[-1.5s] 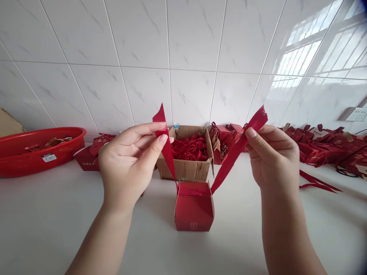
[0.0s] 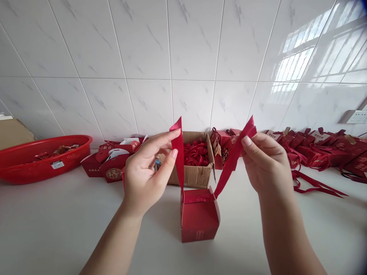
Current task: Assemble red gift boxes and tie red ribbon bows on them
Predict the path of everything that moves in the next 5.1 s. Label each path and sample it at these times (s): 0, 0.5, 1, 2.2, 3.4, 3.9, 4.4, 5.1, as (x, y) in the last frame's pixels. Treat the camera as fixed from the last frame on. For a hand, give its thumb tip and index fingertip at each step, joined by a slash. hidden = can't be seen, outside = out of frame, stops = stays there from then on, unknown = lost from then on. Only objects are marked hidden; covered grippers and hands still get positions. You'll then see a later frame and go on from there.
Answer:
red satin ribbon: (200, 198) (200, 197) (201, 203) (207, 166) (203, 166) (203, 163) (198, 175) (197, 172)
left hand: (177, 154)/(179, 132) (178, 152)/(178, 131) (175, 153)/(176, 130) (204, 163)/(190, 136) (198, 162)/(202, 159) (199, 161)/(197, 160) (200, 162)/(197, 177) (195, 169)/(198, 167)
right hand: (244, 139)/(247, 137) (242, 140)/(244, 137) (248, 139)/(251, 136) (211, 159)/(203, 159) (206, 161)/(198, 174) (206, 159)/(200, 166) (206, 175)/(198, 180) (203, 170)/(195, 173)

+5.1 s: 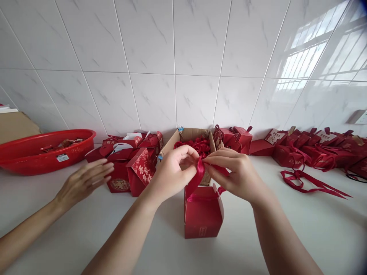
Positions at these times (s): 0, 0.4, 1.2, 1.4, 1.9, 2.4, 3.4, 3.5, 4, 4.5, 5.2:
red satin ribbon: (201, 168) (205, 158) (202, 191) (201, 192) (200, 197) (201, 197) (202, 200) stops
left hand: (199, 165)/(202, 164) (190, 155)/(191, 149) (146, 200)/(143, 194) (145, 211)/(146, 203) (134, 218)/(135, 210) (150, 218)/(155, 207) (199, 203)/(191, 190) (199, 203)/(191, 190) (200, 203)/(190, 189) (199, 200)/(190, 189) (199, 200)/(191, 188)
right hand: (208, 166)/(199, 169) (227, 153)/(221, 158) (254, 195)/(254, 204) (254, 206)/(259, 214) (266, 214)/(273, 223) (273, 200)/(267, 193) (208, 212)/(204, 194) (209, 212)/(204, 195) (209, 212)/(205, 199) (208, 215)/(202, 191) (206, 217)/(201, 190)

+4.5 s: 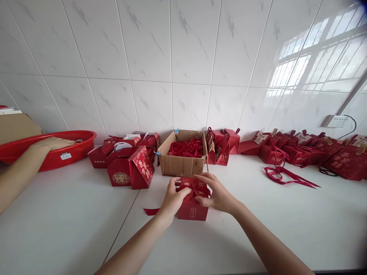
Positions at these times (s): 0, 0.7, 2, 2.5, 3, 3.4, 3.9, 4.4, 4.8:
red satin ribbon: (193, 190) (194, 189) (194, 190) (196, 190) (205, 180) (204, 186) (202, 190) (194, 190) (192, 187)
left hand: (190, 187)/(183, 180) (190, 187)/(183, 179) (186, 184)/(181, 195) (188, 189)/(178, 191) (201, 179)/(199, 176) (203, 174)/(201, 176) (186, 187)/(182, 199) (183, 185)/(175, 200) (194, 167)/(195, 179)
right hand: (197, 199)/(193, 180) (195, 200)/(192, 179) (207, 191)/(217, 197) (213, 188)/(213, 194) (210, 179)/(204, 177) (203, 183)/(202, 187) (204, 185)/(201, 190) (195, 186)/(193, 190) (195, 194)/(190, 196)

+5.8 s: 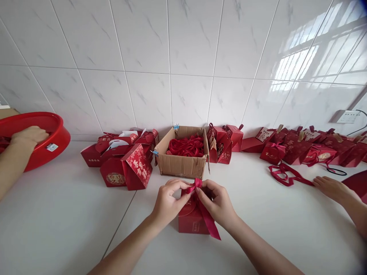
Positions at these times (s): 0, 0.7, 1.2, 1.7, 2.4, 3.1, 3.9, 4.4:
red satin ribbon: (197, 188) (195, 190) (195, 193) (197, 198) (197, 193) (196, 198) (196, 202) (196, 204)
left hand: (190, 191)/(191, 191) (192, 190)/(191, 191) (193, 195)/(192, 197) (193, 193)/(193, 199) (189, 186)/(189, 185) (190, 199)/(190, 202) (192, 200)/(191, 201) (192, 199)/(196, 197)
right hand: (196, 188)/(196, 195) (198, 191)/(200, 190) (199, 195)/(195, 193) (199, 196)/(195, 197) (196, 190)/(199, 207) (206, 191)/(203, 184) (199, 190)/(198, 183) (205, 203)/(192, 207)

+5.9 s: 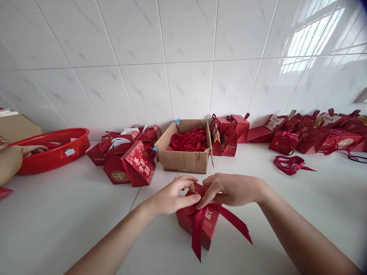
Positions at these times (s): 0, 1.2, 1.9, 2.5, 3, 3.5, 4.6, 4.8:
small red gift box: (198, 218) (203, 215) (203, 213) (204, 212) (205, 212) (204, 213) stops
red satin ribbon: (202, 206) (205, 201) (206, 202) (206, 201) (206, 202) (204, 200) stops
left hand: (201, 197)/(199, 198) (203, 188)/(194, 198) (206, 199)/(189, 203) (203, 197)/(184, 202) (204, 198)/(184, 202) (201, 192)/(184, 200) (200, 196)/(177, 201) (199, 199)/(176, 202)
right hand: (212, 198)/(195, 213) (217, 195)/(204, 204) (215, 191)/(207, 191) (215, 189)/(203, 191) (215, 185)/(203, 178) (214, 196)/(205, 200) (211, 191)/(201, 192) (213, 186)/(203, 188)

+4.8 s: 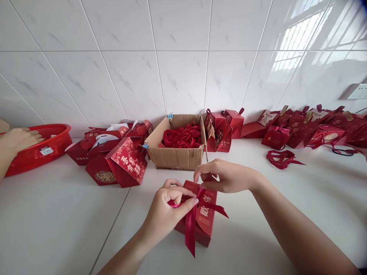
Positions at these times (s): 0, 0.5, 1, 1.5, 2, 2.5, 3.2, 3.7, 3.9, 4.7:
left hand: (193, 199)/(167, 204) (193, 200)/(168, 204) (198, 200)/(185, 206) (193, 197)/(181, 204) (188, 206)/(181, 203) (194, 201)/(185, 204) (192, 201)/(184, 199) (193, 202)/(188, 196) (194, 202)/(188, 197) (187, 209)/(180, 208)
right hand: (207, 185)/(197, 188) (206, 179)/(204, 184) (203, 184)/(202, 184) (201, 180)/(202, 179) (180, 233)/(180, 237) (184, 254)/(192, 269) (211, 202)/(206, 210) (226, 206)/(221, 217) (240, 212)/(237, 220) (201, 193)/(199, 195)

